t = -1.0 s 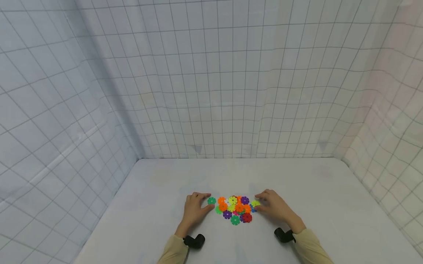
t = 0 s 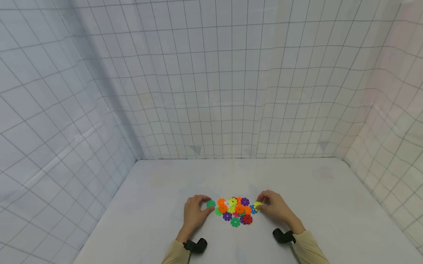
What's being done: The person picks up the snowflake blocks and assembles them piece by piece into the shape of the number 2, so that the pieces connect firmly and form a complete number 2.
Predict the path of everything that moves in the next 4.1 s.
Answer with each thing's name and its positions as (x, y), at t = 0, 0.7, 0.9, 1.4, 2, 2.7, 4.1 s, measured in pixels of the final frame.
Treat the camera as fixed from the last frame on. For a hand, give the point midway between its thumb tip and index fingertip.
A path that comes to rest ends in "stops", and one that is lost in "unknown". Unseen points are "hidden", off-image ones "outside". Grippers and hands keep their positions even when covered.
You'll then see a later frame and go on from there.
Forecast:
teal green snowflake block: (211, 204) (220, 199) (224, 195) (230, 187) (233, 191) (233, 192) (231, 194)
yellow snowflake block: (257, 205) (252, 197) (250, 193) (245, 187) (242, 190) (241, 194) (238, 193)
left hand: (206, 203) (212, 200) (216, 196) (222, 188) (224, 192) stops
right hand: (250, 205) (247, 196) (246, 192) (240, 188) (239, 193) (237, 197) (236, 195)

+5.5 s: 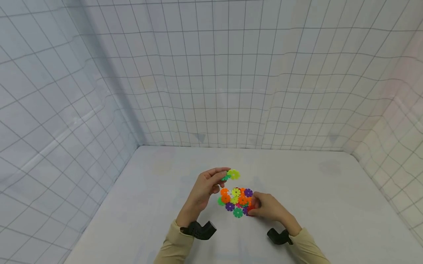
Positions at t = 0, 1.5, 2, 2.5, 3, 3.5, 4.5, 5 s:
teal green snowflake block: (226, 177) (235, 184) (236, 184) (235, 184) (239, 179) (235, 181) (231, 179) (230, 178)
yellow snowflake block: (233, 175) (242, 185) (243, 185) (243, 185) (247, 180) (244, 180) (239, 178) (238, 176)
red snowflake block: (251, 209) (252, 186) (252, 185) (251, 185) (255, 182) (254, 181) (248, 179) (247, 176)
orange snowflake block: (252, 202) (252, 202) (252, 202) (252, 202) (252, 202) (252, 202) (251, 201) (254, 184)
left hand: (221, 172) (229, 179) (228, 183) (228, 183) (231, 181) (228, 181) (223, 179) (223, 179)
right hand: (243, 209) (245, 183) (246, 184) (245, 184) (249, 178) (249, 177) (245, 202) (249, 185)

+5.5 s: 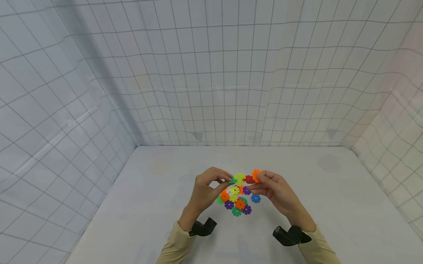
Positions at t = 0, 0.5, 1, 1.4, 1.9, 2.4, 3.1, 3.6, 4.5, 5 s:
teal green snowflake block: (232, 181) (229, 179) (227, 180) (225, 180) (225, 181) (224, 183) (226, 182) (221, 184) stops
yellow snowflake block: (240, 179) (237, 177) (236, 176) (234, 175) (234, 176) (234, 178) (235, 178) (231, 179) (228, 177) (226, 177)
red snowflake block: (249, 179) (245, 175) (245, 176) (243, 177) (243, 177) (244, 180) (244, 178) (240, 180) (236, 176) (234, 174)
orange snowflake block: (256, 176) (256, 177) (256, 177) (253, 178) (253, 180) (253, 181) (253, 180) (249, 182) (244, 179) (242, 176)
right hand: (250, 178) (248, 180) (248, 180) (245, 184) (245, 186) (246, 187) (245, 185) (240, 188) (247, 199) (249, 200)

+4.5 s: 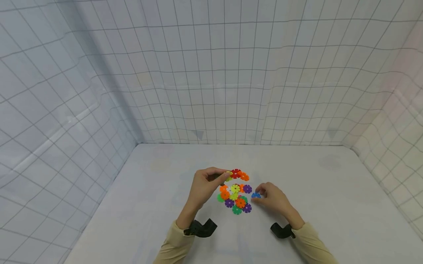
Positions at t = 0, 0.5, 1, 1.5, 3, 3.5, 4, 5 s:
yellow snowflake block: (229, 175) (227, 175) (225, 176) (225, 176) (229, 176) hidden hidden (224, 183)
orange snowflake block: (244, 177) (242, 174) (239, 171) (239, 170) (242, 181) (240, 185) stops
blue snowflake block: (256, 196) (258, 196) (259, 185) (256, 181) (249, 186) stops
left hand: (222, 175) (220, 174) (219, 173) (218, 172) (227, 178) (230, 184) (231, 184) (230, 180)
right hand: (247, 197) (249, 198) (250, 184) (250, 180) (243, 183) stops

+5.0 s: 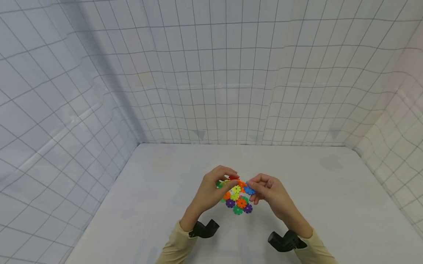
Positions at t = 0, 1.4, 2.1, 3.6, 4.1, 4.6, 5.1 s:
teal green snowflake block: (219, 185) (235, 156) (228, 168) (227, 163) (228, 159) (234, 152) (235, 155)
yellow snowflake block: (225, 183) (243, 157) (237, 166) (235, 163) (236, 159) (241, 156) (242, 158)
red snowflake block: (233, 177) (252, 159) (246, 165) (245, 164) (244, 162) (249, 160) (250, 162)
orange snowflake block: (240, 184) (257, 167) (254, 171) (252, 170) (249, 169) (251, 169) (252, 172)
blue snowflake block: (249, 189) (261, 175) (259, 177) (256, 178) (253, 178) stops
orange snowflake block: (227, 196) (226, 195) (221, 193) (246, 185) (247, 186) (244, 186) (248, 187)
left hand: (231, 180) (220, 189) (214, 187) (238, 188) (238, 191) stops
right hand: (241, 185) (257, 175) (254, 176) (253, 178) (249, 178) (248, 181) (251, 184)

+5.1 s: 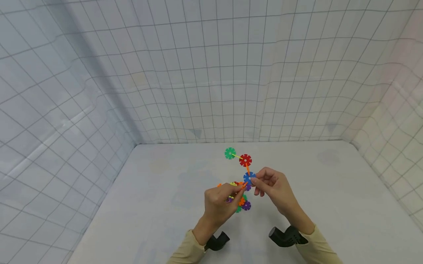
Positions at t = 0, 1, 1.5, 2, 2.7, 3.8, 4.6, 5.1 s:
teal green snowflake block: (230, 153) (227, 153) (230, 148) (237, 143) (244, 147) (241, 140) (237, 147) (232, 146)
yellow snowflake block: (237, 156) (234, 155) (237, 150) (246, 143) (253, 146) (250, 139) (247, 147) (243, 146)
red snowflake block: (245, 160) (242, 158) (244, 152) (255, 146) (260, 147) (257, 141) (253, 148) (251, 149)
orange snowflake block: (248, 169) (245, 166) (247, 160) (259, 153) (267, 155) (263, 150) (259, 157) (256, 157)
blue snowflake block: (249, 178) (247, 175) (250, 168) (262, 162) (271, 165) (266, 159) (263, 166) (258, 167)
orange snowflake block: (243, 186) (242, 183) (246, 177) (260, 170) (276, 174) (267, 169) (264, 175) (259, 177)
light green snowflake block: (220, 198) (220, 198) (220, 198) (220, 198) (218, 195) (242, 185) (253, 192) (252, 190)
left hand: (237, 189) (237, 185) (230, 181) (216, 189) (213, 197) (232, 184) (241, 191) (241, 189)
right hand: (247, 182) (243, 179) (246, 171) (258, 162) (267, 164) (263, 160) (258, 166) (256, 168)

